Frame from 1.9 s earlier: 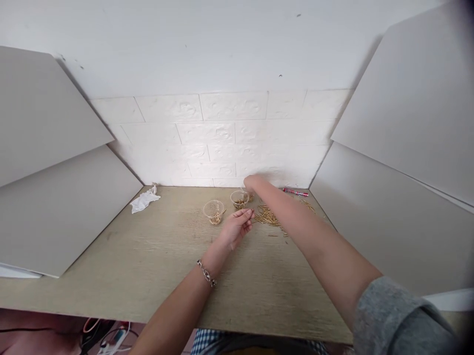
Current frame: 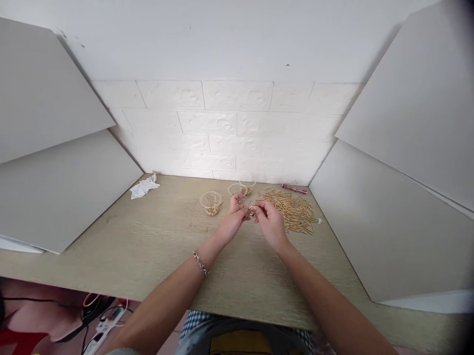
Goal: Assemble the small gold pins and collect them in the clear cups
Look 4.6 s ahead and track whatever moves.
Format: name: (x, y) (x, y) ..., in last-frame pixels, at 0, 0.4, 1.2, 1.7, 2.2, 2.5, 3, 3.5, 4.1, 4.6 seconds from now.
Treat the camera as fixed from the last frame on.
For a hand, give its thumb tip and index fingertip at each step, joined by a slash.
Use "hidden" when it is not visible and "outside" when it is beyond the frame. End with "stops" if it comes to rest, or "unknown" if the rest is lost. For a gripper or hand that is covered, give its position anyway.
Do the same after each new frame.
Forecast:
left hand: (252, 208)/(245, 199) (248, 206)/(243, 199) (247, 207)/(245, 201) (245, 202)/(244, 198) (238, 198)/(245, 195) (252, 205)/(250, 204) (250, 204)/(251, 205) (253, 215)/(251, 222) (248, 219)/(248, 224) (246, 221)/(247, 225)
right hand: (254, 207)/(253, 208) (252, 211)/(250, 214) (250, 211)/(248, 215) (248, 211)/(246, 214) (249, 211)/(245, 213) (252, 206)/(248, 207) (257, 201)/(248, 205) (251, 211)/(256, 220) (250, 217)/(250, 221) (248, 217)/(249, 221)

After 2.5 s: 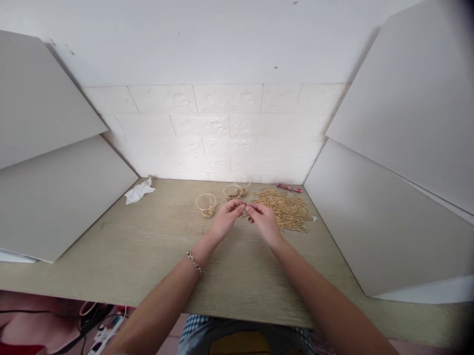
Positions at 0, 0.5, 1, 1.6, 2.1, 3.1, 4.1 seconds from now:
left hand: (247, 205)/(245, 205) (244, 205)/(246, 206) (248, 216)/(246, 222) (244, 220)/(244, 225) (242, 222)/(243, 226) (245, 226)/(247, 219) (248, 214)/(249, 215)
right hand: (246, 207)/(243, 208) (251, 202)/(243, 206) (246, 212)/(252, 221) (245, 218)/(246, 222) (244, 218)/(245, 222) (248, 216)/(247, 218) (251, 206)/(255, 216)

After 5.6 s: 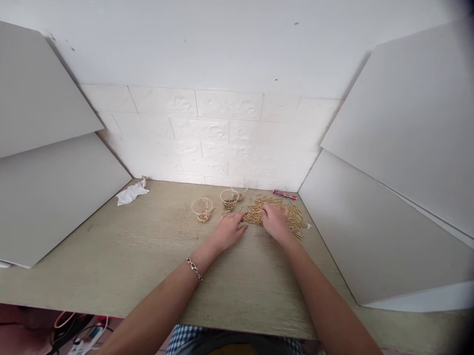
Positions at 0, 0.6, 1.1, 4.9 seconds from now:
left hand: (246, 226)/(249, 214) (203, 208)/(204, 209) (202, 216)/(200, 216) (237, 216)/(237, 215)
right hand: (263, 211)/(260, 216) (273, 213)/(267, 206) (265, 211)/(262, 207) (266, 210)/(256, 227)

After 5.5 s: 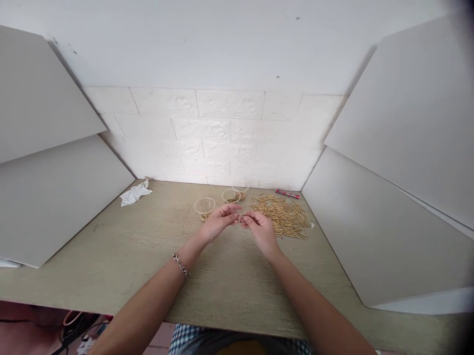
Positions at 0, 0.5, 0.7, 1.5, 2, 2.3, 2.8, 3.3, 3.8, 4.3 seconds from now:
left hand: (241, 215)/(242, 209) (239, 215)/(238, 197) (240, 215)/(239, 196) (241, 217)/(240, 197) (240, 217)/(241, 197) (240, 217)/(238, 195) (241, 216)/(238, 194) (240, 217)/(239, 196) (242, 218)/(234, 193) (244, 216)/(240, 226)

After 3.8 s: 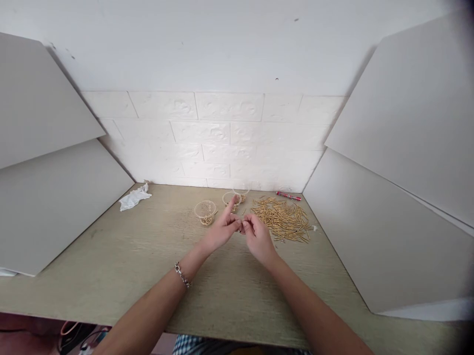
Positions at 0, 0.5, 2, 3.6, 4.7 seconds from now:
left hand: (243, 222)/(235, 197) (245, 220)/(241, 231) (245, 220)/(243, 232) (245, 222)/(242, 231) (243, 218)/(241, 225)

